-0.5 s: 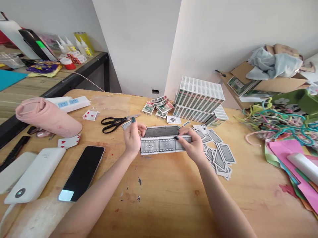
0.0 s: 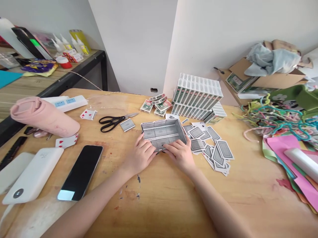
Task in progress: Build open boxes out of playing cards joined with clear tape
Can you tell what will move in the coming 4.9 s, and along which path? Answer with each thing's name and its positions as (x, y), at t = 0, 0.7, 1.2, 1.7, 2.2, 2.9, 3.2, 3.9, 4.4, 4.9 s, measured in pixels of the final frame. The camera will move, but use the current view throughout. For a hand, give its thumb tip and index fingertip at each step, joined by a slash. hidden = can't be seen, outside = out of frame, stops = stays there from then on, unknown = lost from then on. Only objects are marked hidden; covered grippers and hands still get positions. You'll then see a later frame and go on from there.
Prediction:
open box made of playing cards: (163, 136) (164, 133) (168, 153) (167, 139) (168, 140) (168, 145) (168, 145) (162, 148) stops
folded playing card piece: hidden hidden (187, 125) (187, 125) (187, 125) (187, 125) (186, 123) (165, 140) (173, 142) (175, 150)
left hand: (156, 154)/(155, 153) (157, 151)/(151, 157) (145, 131)/(151, 145) (145, 143)/(148, 125) (157, 149)/(150, 130) (148, 152)/(149, 133) (148, 153)/(149, 132) (159, 160)/(152, 138) (154, 156)/(159, 144) (155, 160)/(161, 146)
right hand: (166, 149)/(164, 148) (178, 146)/(174, 143) (195, 145)/(201, 135) (193, 148)/(203, 137) (196, 148)/(199, 135) (194, 133)/(195, 126) (183, 128)/(186, 117) (166, 159)/(160, 128) (182, 161)/(167, 134) (186, 171)/(165, 142)

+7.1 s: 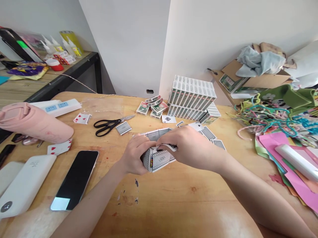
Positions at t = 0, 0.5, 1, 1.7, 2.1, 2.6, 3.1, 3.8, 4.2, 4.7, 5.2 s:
open box made of playing cards: (159, 151) (162, 145) (164, 158) (160, 174) (160, 175) (160, 177) (164, 172) (169, 166) (169, 166) (169, 169) (169, 170)
folded playing card piece: hidden (153, 150) (157, 134) (153, 140) (155, 140) (156, 141) (154, 143) (154, 144) (155, 143) (156, 144) (158, 145)
left hand: (154, 159)/(157, 148) (154, 159)/(151, 137) (158, 151)/(157, 133) (159, 145)/(158, 140) (161, 149)/(157, 139) (161, 149)/(158, 140) (159, 146)/(155, 144) (157, 145)/(156, 142) (155, 143)/(156, 140) (155, 144)/(159, 141) (158, 145)/(161, 146)

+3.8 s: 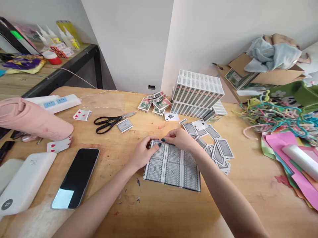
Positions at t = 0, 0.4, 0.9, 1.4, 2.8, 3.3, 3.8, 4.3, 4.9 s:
open box made of playing cards: (172, 166) (172, 166) (172, 169) (172, 171) (169, 134) stops
left hand: (160, 144)/(159, 141) (158, 142)/(158, 139) (158, 143)/(161, 139) (161, 144)/(164, 145) (150, 143)/(154, 146) (156, 140)/(157, 137) (155, 140)/(156, 136) (156, 140)/(157, 140) (156, 141)/(157, 139)
right hand: (163, 140)/(165, 143) (163, 141)/(161, 140) (163, 142)/(160, 140) (171, 152)/(172, 152) (153, 150)/(154, 138) (151, 151)/(154, 139) (150, 150)/(154, 145) (151, 150)/(152, 144) (153, 150)/(151, 145)

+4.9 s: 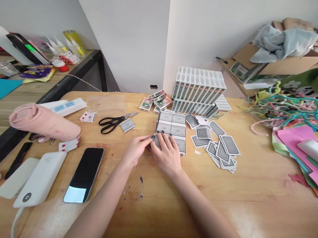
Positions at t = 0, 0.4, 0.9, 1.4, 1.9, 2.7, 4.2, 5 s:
left hand: (156, 139)/(158, 138) (157, 139)/(157, 136) (155, 139)/(158, 138) (156, 138)/(156, 140) (155, 137)/(156, 141) (153, 142)/(153, 148) (152, 145)/(153, 151) (153, 146)/(155, 145)
right hand: (155, 148)/(152, 143) (155, 148)/(152, 144) (155, 147)/(153, 144) (155, 147)/(152, 145) (152, 147)/(153, 147) (153, 148)/(155, 148) stops

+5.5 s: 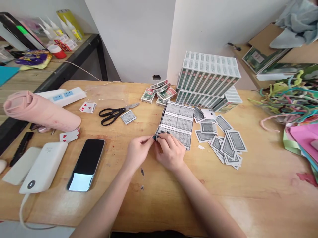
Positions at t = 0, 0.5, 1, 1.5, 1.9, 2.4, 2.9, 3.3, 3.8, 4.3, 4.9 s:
open box made of playing cards: (176, 126) (176, 126) (177, 127) (176, 127) (176, 126) (176, 127) (177, 126) (175, 128) (170, 128) (172, 125) (166, 126)
folded playing card piece: hidden hidden hidden hidden hidden hidden hidden (175, 138) (162, 141) (164, 134) (168, 125)
left hand: (155, 138)/(158, 138) (157, 141)/(154, 142) (155, 140)/(152, 144) (157, 141)/(154, 147) (160, 139)/(155, 144) (157, 142)/(155, 150) (158, 157)/(162, 137) (167, 160)/(169, 142) (165, 152)/(155, 131) (168, 144)/(159, 123) (168, 139)/(166, 118)
right hand: (158, 141)/(156, 141) (157, 142)/(157, 143) (161, 148)/(158, 144) (162, 147)/(159, 145) (163, 147)/(160, 145) (164, 146)/(161, 144) (170, 140)/(189, 124) (187, 137)/(185, 131) (179, 143)/(178, 136) (172, 143)/(174, 129) (180, 141)/(174, 139)

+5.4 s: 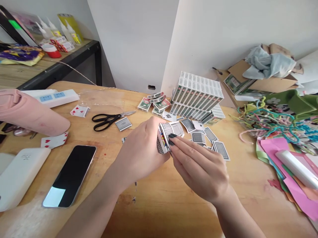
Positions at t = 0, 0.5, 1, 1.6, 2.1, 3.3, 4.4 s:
open box made of playing cards: (166, 136) (167, 136) (167, 135) (168, 138) (169, 134) (157, 133) (159, 134)
folded playing card piece: (167, 135) (169, 135) (169, 133) (173, 139) (160, 144) (160, 148) (162, 150)
left hand: (168, 147)/(166, 130) (169, 147)/(166, 128) (168, 146)/(166, 126) (166, 151)/(171, 119) (161, 153)/(159, 132) (159, 155)/(158, 145) (158, 155)/(161, 147)
right hand: (176, 159)/(167, 153) (178, 155)/(170, 150) (173, 155)/(169, 153) (170, 151)/(172, 122) (166, 153)/(173, 134) (165, 156)/(166, 143) (166, 160)/(168, 145)

